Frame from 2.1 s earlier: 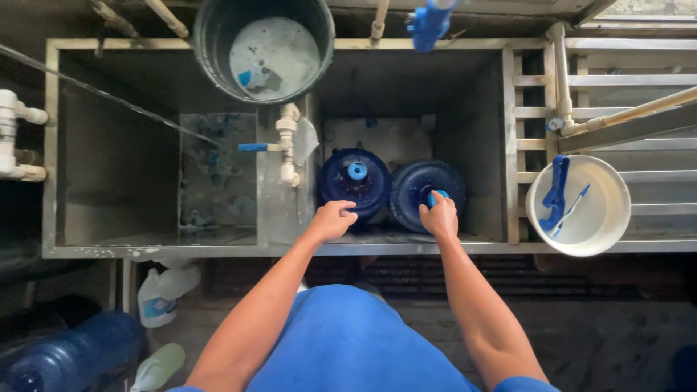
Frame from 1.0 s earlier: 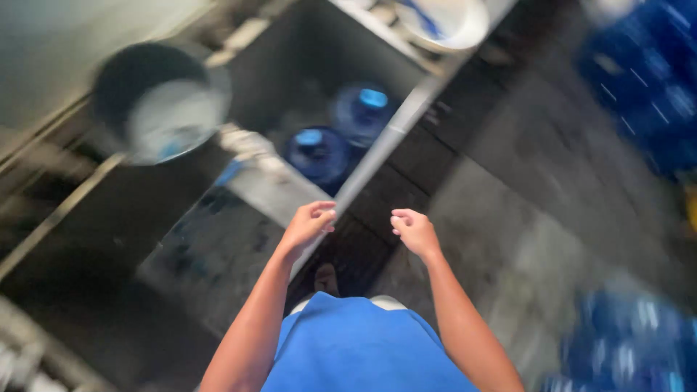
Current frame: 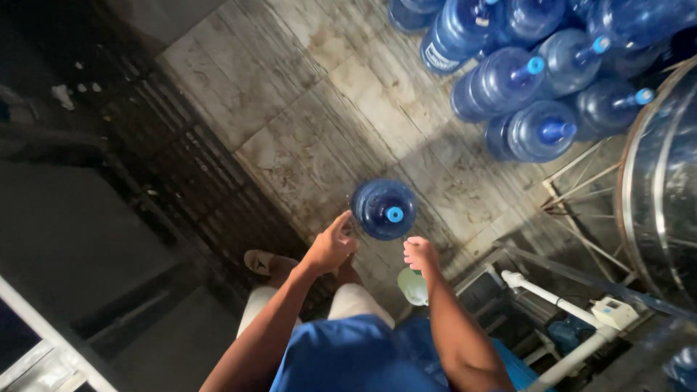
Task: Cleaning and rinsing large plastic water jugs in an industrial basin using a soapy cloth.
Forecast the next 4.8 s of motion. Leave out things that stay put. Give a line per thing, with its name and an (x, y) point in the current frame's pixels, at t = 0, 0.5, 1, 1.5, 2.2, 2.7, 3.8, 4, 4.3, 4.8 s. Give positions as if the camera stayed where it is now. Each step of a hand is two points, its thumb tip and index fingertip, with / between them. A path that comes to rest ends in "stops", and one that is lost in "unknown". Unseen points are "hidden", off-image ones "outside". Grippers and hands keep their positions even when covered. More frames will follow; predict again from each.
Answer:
large blue plastic water jug: (383, 209) (388, 195) (355, 204) (250, 279) outside outside outside outside outside outside
left hand: (355, 246)/(349, 216) (338, 216)/(335, 205) (314, 242)/(311, 227) (255, 380)/(204, 353) outside outside outside outside outside outside
right hand: (404, 243)/(409, 241) (382, 199)/(395, 190) (345, 214)/(355, 202) outside/(204, 358) outside outside outside outside outside outside

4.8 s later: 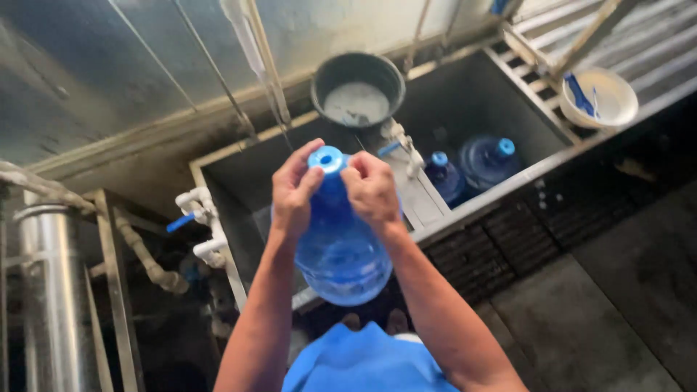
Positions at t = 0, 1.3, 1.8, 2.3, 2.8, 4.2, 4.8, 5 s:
large blue plastic water jug: (340, 232) (344, 229) (347, 227) (342, 229) (335, 235) (335, 235) (331, 208) (313, 174)
left hand: (322, 173)/(321, 145) (316, 155)/(315, 131) (314, 158)/(315, 134) (320, 155)/(319, 133) (317, 151)/(315, 131) (326, 153)/(316, 131) (319, 130)/(307, 126) (297, 103)/(294, 110)
right hand: (350, 174)/(347, 180) (342, 163)/(343, 175) (341, 155)/(348, 173) (339, 155)/(346, 167) (318, 211)/(327, 229) (333, 159)/(344, 174) (364, 115)/(364, 125) (374, 106)/(374, 114)

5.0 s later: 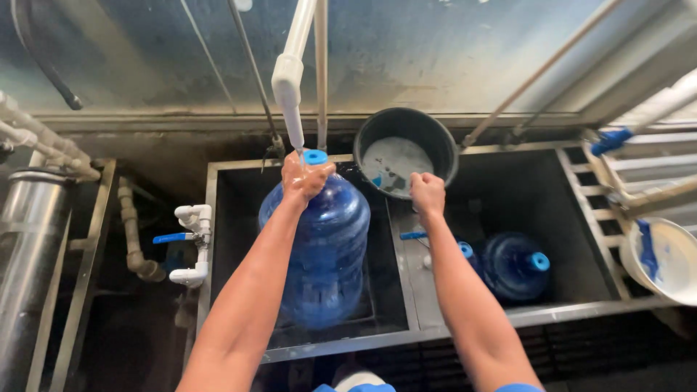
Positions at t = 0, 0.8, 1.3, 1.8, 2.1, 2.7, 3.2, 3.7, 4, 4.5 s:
large blue plastic water jug: (318, 242) (307, 203) (260, 258) (203, 323) (188, 336) (170, 345) (166, 340) (141, 364) (154, 358) (150, 355)
small white soapy cloth: hidden (389, 180) (323, 210) (282, 250) (227, 263) (254, 272) (293, 264) (261, 257) (209, 307) (268, 268)
left hand: (329, 161)/(323, 166) (293, 160)/(276, 147) (169, 244)/(141, 249) (113, 348)/(78, 350) (120, 350)/(91, 342) (71, 367)/(31, 372) (48, 379)/outside outside (46, 391)/outside outside
right hand: (414, 179)/(411, 187) (393, 186)/(402, 184) (322, 224)/(320, 213) (284, 250)/(276, 241) (223, 269)/(220, 255) (248, 287)/(256, 265) (280, 267)/(308, 251) (258, 260)/(254, 245) (200, 320)/(205, 289) (255, 280)/(271, 254)

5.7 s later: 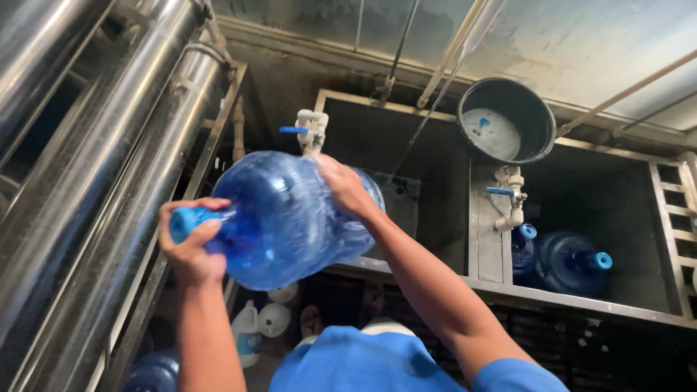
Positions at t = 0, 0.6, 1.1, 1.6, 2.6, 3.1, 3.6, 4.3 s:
small white soapy cloth: (318, 163) (307, 178) (345, 206) (369, 205) (363, 224) (377, 209) (373, 190) (363, 180)
left hand: (219, 222)/(192, 207) (236, 218)/(203, 202) (205, 191)/(185, 194) (181, 212)/(169, 205) (166, 211)/(167, 213) (185, 223)/(176, 195) (190, 211)/(194, 202) (218, 222)/(207, 187)
right hand: (317, 166)/(308, 155) (298, 185)/(290, 180) (326, 207)/(341, 184) (363, 213)/(370, 189) (355, 234)/(367, 206) (366, 222)/(377, 199) (368, 189)/(375, 182) (356, 183)/(363, 178)

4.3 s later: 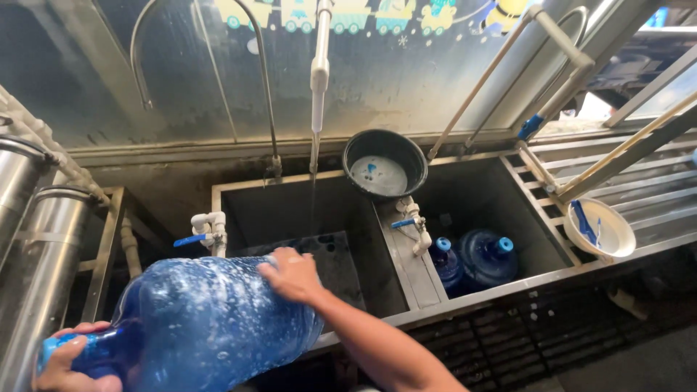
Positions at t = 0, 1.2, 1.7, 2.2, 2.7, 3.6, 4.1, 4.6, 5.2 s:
large blue plastic water jug: (212, 324) (217, 302) (221, 332) (225, 334) (210, 344) (219, 322) (210, 345) (210, 342) (199, 350)
small white soapy cloth: (271, 262) (204, 303) (276, 274) (226, 303) (285, 270) (250, 334) (274, 256) (187, 329) (286, 271)
left hand: (118, 380)/(90, 346) (149, 329)/(147, 320) (99, 382)/(88, 366) (198, 350)/(176, 336) outside (210, 335)/(187, 324) outside/(136, 372) (136, 374)/(98, 386) outside
right hand: (264, 269)/(272, 260) (182, 337)/(170, 297) (266, 284)/(264, 274) (219, 335)/(193, 312) (277, 278)/(279, 262) (229, 355)/(210, 321) (269, 265)/(258, 263) (191, 348)/(173, 314) (280, 274)/(274, 259)

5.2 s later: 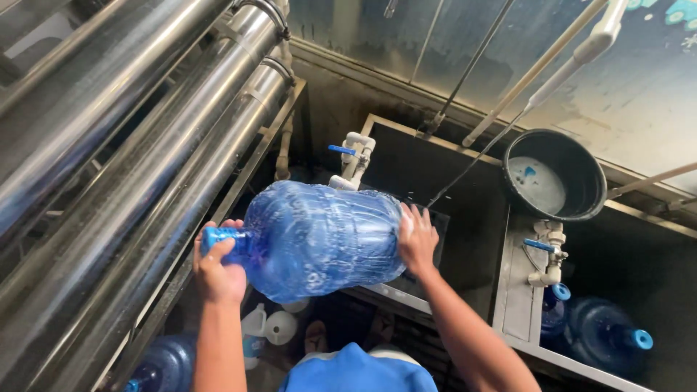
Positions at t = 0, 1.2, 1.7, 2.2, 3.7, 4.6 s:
large blue plastic water jug: (319, 240) (302, 251) (294, 257) (276, 271) (271, 282) (270, 275)
small white soapy cloth: (405, 221) (388, 263) (381, 207) (378, 241) (357, 210) (383, 259)
left hand: (234, 240)/(215, 225) (201, 228)/(201, 233) (196, 236)/(187, 247) (194, 251)/(190, 261) (190, 265)/(190, 273) (191, 257)/(194, 264)
right hand: (399, 220)/(401, 204) (374, 277)/(382, 251) (370, 193)/(367, 198) (375, 234)/(369, 225) (363, 215)/(364, 205) (394, 245)/(379, 242)

